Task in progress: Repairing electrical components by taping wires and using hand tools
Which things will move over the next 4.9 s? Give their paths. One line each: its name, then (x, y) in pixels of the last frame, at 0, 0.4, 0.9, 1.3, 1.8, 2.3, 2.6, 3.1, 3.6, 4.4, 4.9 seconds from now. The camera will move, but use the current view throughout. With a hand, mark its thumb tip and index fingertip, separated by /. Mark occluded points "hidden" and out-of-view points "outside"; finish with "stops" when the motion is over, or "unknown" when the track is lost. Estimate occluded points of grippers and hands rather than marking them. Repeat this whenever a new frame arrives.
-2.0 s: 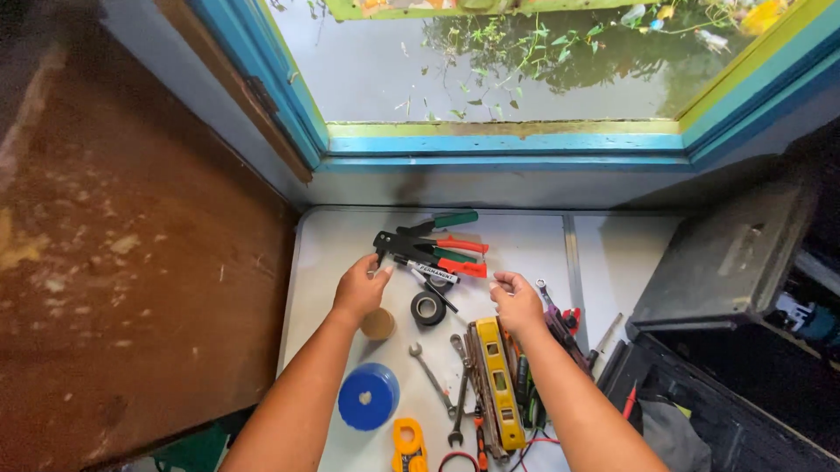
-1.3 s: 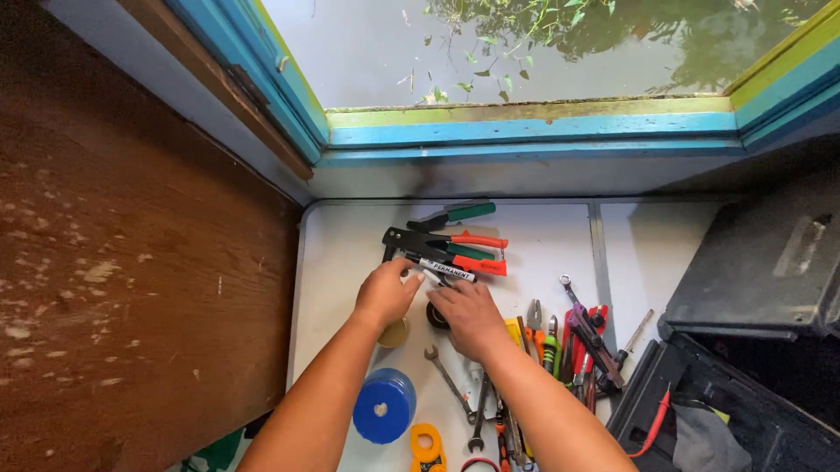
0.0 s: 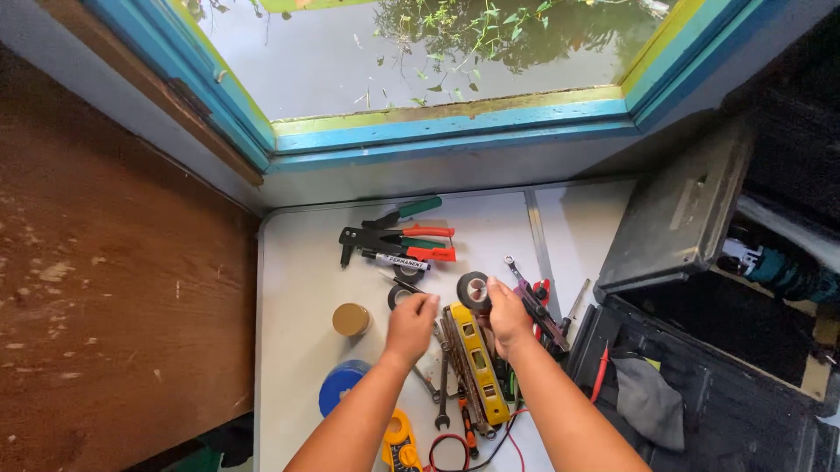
black electrical tape roll: (476, 291) (494, 309) (526, 305) (593, 320) (678, 328) (704, 267) (705, 230) stops
left hand: (435, 299)/(438, 300) (486, 311)/(486, 299) (516, 305)/(512, 294) (577, 318)/(563, 306) (653, 322)/(639, 312) (688, 287)/(682, 259) (690, 253)/(671, 237) (695, 275)/(687, 261) (608, 311)/(596, 289) (434, 313)/(419, 301) (424, 319)/(391, 296)
right hand: (492, 280)/(479, 284) (479, 293)/(481, 290) (560, 298)/(546, 289) (580, 348)/(597, 302) (656, 344)/(684, 310) (672, 283)/(702, 260) (679, 250)/(709, 221) (689, 273)/(726, 255) (625, 307)/(636, 288) (481, 301)/(483, 284) (434, 308)/(429, 288)

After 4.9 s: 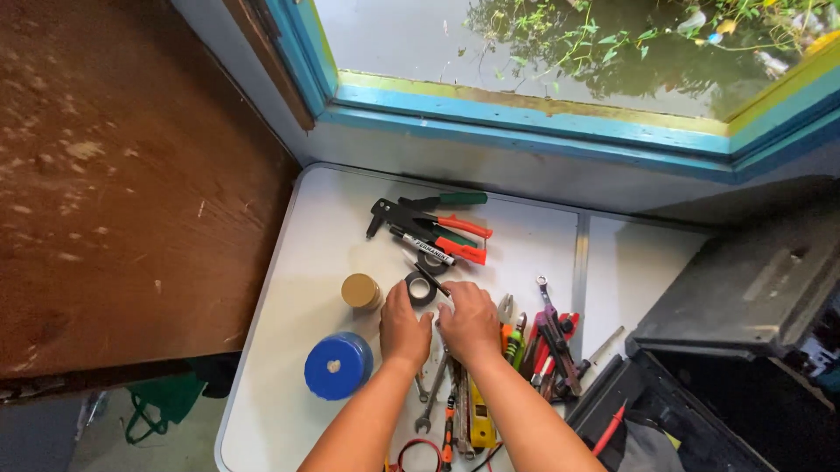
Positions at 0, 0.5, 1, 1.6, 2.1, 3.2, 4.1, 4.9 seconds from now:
black electrical tape roll: (420, 288) (418, 292) (454, 301) (534, 330) (581, 324) (611, 366) (601, 398) (633, 394)
thin black pen: (432, 279) (433, 271) (414, 281) stops
left hand: (429, 316)/(402, 282) (434, 308)/(403, 277) (443, 302)/(429, 286) (518, 319)/(521, 313) (560, 310)/(559, 300) (570, 321)/(565, 305) (579, 344)/(597, 348) (597, 352)/(602, 359)
right hand: (442, 307)/(444, 286) (453, 295)/(451, 279) (471, 293)/(468, 281) (554, 339)/(572, 298) (598, 400)/(622, 362) (640, 397)/(626, 369) (610, 395)/(601, 383) (671, 378)/(669, 347)

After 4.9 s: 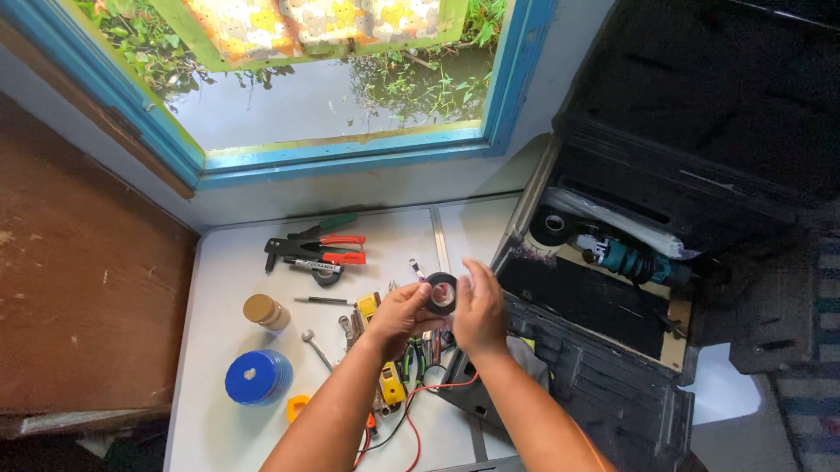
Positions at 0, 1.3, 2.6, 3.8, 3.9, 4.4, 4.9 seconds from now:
black electrical tape roll: (441, 294) (457, 281) (435, 289) (450, 284) (447, 280) (459, 278) (463, 275)
left hand: (430, 284)/(442, 291) (408, 283)/(414, 265) (443, 316)/(427, 264) (443, 277)/(462, 278) (433, 272)/(455, 275) (433, 281)/(445, 251) (434, 302)/(438, 267)
right hand: (466, 278)/(464, 260) (442, 304)/(472, 266) (445, 294)/(445, 261) (442, 322)/(458, 268) (451, 321)/(469, 275) (455, 296)/(466, 258) (468, 273)/(460, 256)

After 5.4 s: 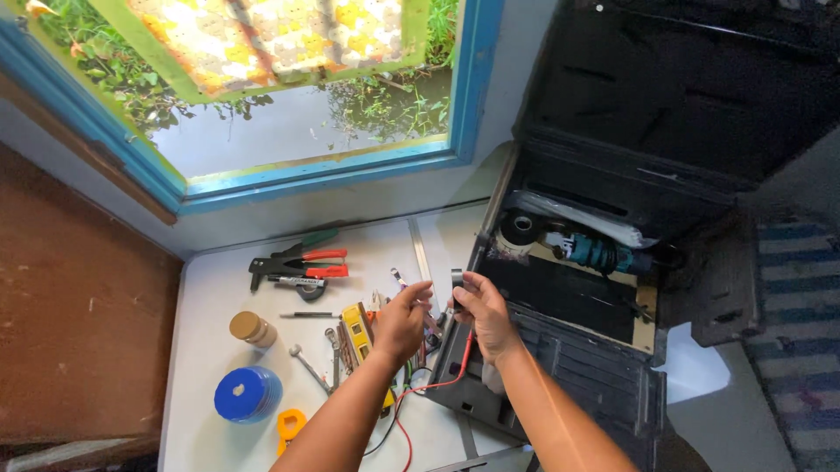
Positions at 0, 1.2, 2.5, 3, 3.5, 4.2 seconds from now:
black electrical tape roll: (459, 287) (543, 275) (526, 211) (522, 218) stops
left hand: (422, 305)/(432, 285) (535, 297)/(525, 269) (513, 255)/(517, 235) (469, 279)/(467, 277) (355, 293)/(355, 290) (293, 284)/(289, 279)
right hand: (456, 290)/(460, 276) (531, 295)/(554, 263) (522, 247)/(545, 218) (493, 290)/(514, 261) (410, 298)/(427, 265) (331, 288)/(337, 260)

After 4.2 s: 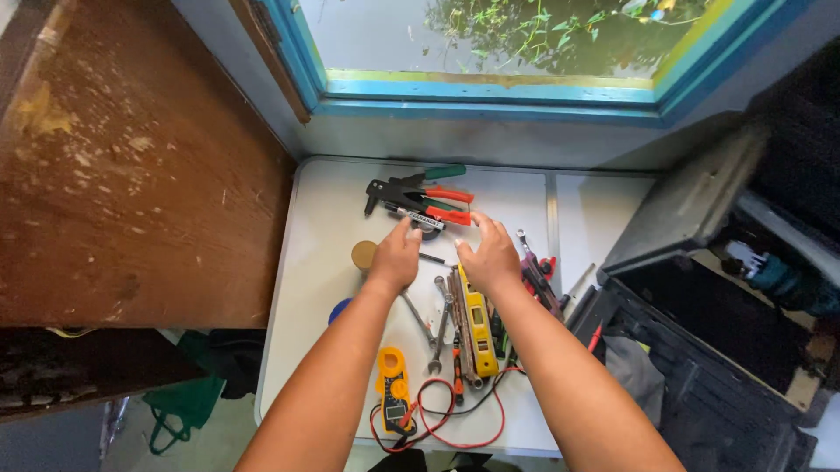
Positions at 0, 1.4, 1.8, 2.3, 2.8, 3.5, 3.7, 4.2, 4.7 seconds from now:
black electrical tape roll: (428, 229) (421, 244) (434, 258) (474, 238) (560, 241) (561, 275) (547, 260) (559, 267) (581, 269)
permanent marker: (417, 218) (408, 231) (398, 248) stops
left hand: (418, 230)/(408, 220) (415, 244)/(405, 245) (424, 253)/(418, 249) (454, 220)/(451, 234) (548, 243)/(543, 232) (543, 265)/(542, 255) (532, 256)/(531, 250) (544, 256)/(540, 242) (557, 258)/(552, 249)
right hand: (459, 247)/(472, 216) (436, 252)/(439, 245) (448, 269)/(438, 247) (496, 252)/(489, 232) (584, 247)/(602, 219) (554, 309)/(568, 253) (586, 293)/(610, 243) (573, 291)/(567, 262) (601, 272)/(617, 236)

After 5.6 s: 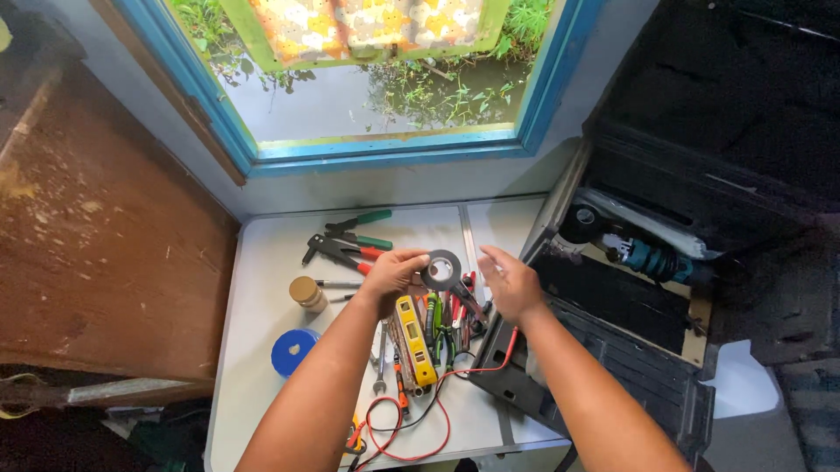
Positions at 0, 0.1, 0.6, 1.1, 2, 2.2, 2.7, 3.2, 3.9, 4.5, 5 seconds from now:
black electrical tape roll: (441, 270) (447, 277) (455, 262) (441, 260) (529, 259) (571, 267) (612, 249) (591, 218) stops
left hand: (429, 259)/(432, 255) (441, 262)/(444, 259) (437, 252)/(442, 245) (427, 259)/(431, 250) (512, 271)/(504, 253) (548, 275)/(544, 257) (606, 265)/(585, 243) (591, 232)/(573, 216) (606, 207)/(574, 214) (612, 238)/(586, 233) (527, 260)/(519, 252)
right hand: (480, 262)/(481, 247) (463, 272)/(462, 257) (471, 260)/(472, 248) (464, 285)/(481, 249) (517, 279)/(550, 252) (554, 285)/(594, 264) (596, 266)/(627, 248) (585, 238)/(607, 220) (580, 236)/(606, 216) (585, 257)/(614, 234) (557, 264)/(573, 248)

